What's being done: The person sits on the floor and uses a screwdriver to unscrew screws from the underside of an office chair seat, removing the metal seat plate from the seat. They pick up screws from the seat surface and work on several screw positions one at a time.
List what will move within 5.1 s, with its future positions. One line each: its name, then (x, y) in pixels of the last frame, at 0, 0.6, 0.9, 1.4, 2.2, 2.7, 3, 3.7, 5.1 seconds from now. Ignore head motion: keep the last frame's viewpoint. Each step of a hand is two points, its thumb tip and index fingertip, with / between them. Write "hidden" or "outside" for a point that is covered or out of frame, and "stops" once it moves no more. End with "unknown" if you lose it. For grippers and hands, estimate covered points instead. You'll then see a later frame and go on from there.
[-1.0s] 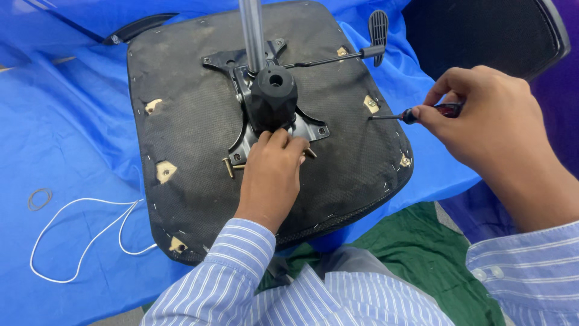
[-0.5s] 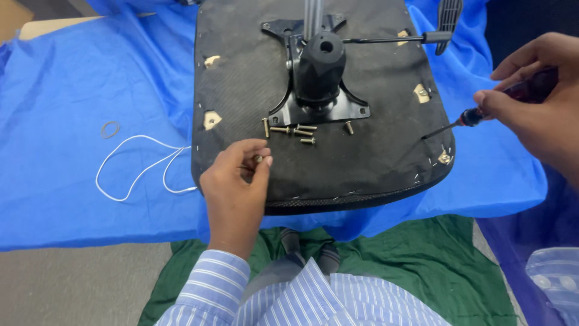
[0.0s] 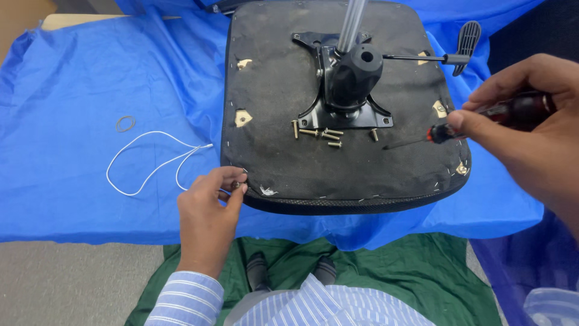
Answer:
screwdriver with red and black handle: (463, 127) (275, 160) (270, 163) (242, 150) (236, 150) (248, 142) (243, 148) (255, 154) (254, 150)
brass-colored screw: (237, 185) (244, 191) (247, 194) (251, 195) (257, 197) stops
left hand: (243, 186)/(240, 172) (257, 195)/(253, 181) (257, 198)/(255, 186) (260, 197)/(256, 190) (268, 197)/(260, 196) (268, 200)/(263, 195) (270, 201)/(262, 195) (267, 201)/(264, 193) (269, 199)/(266, 190)
right hand: (457, 119)/(479, 105) (267, 164)/(286, 140) (261, 169)/(278, 150) (242, 168)/(244, 145) (204, 165)/(230, 145) (225, 163)/(255, 140) (224, 162)/(250, 149) (240, 168)/(255, 155) (237, 173)/(241, 139)

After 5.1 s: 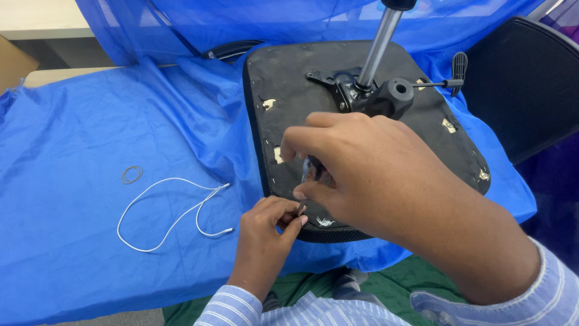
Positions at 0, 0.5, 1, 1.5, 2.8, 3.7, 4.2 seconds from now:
screwdriver with red and black handle: (311, 174) (313, 181) (327, 177) (420, 175) (421, 180) (388, 164) (315, 112)
brass-colored screw: hidden hidden hidden (336, 159) (278, 145) (283, 153) (285, 156)
left hand: (305, 219)/(302, 210) (305, 221)/(298, 213) (305, 220)/(301, 210) (300, 220)/(300, 202) (281, 148)/(279, 137) (291, 159)/(283, 148) (292, 158)/(284, 148)
right hand: (295, 195)/(299, 163) (298, 198)/(310, 182) (308, 192)/(334, 171) (406, 178)/(418, 166) (421, 177)/(421, 169) (386, 166)/(394, 150) (312, 105)/(321, 86)

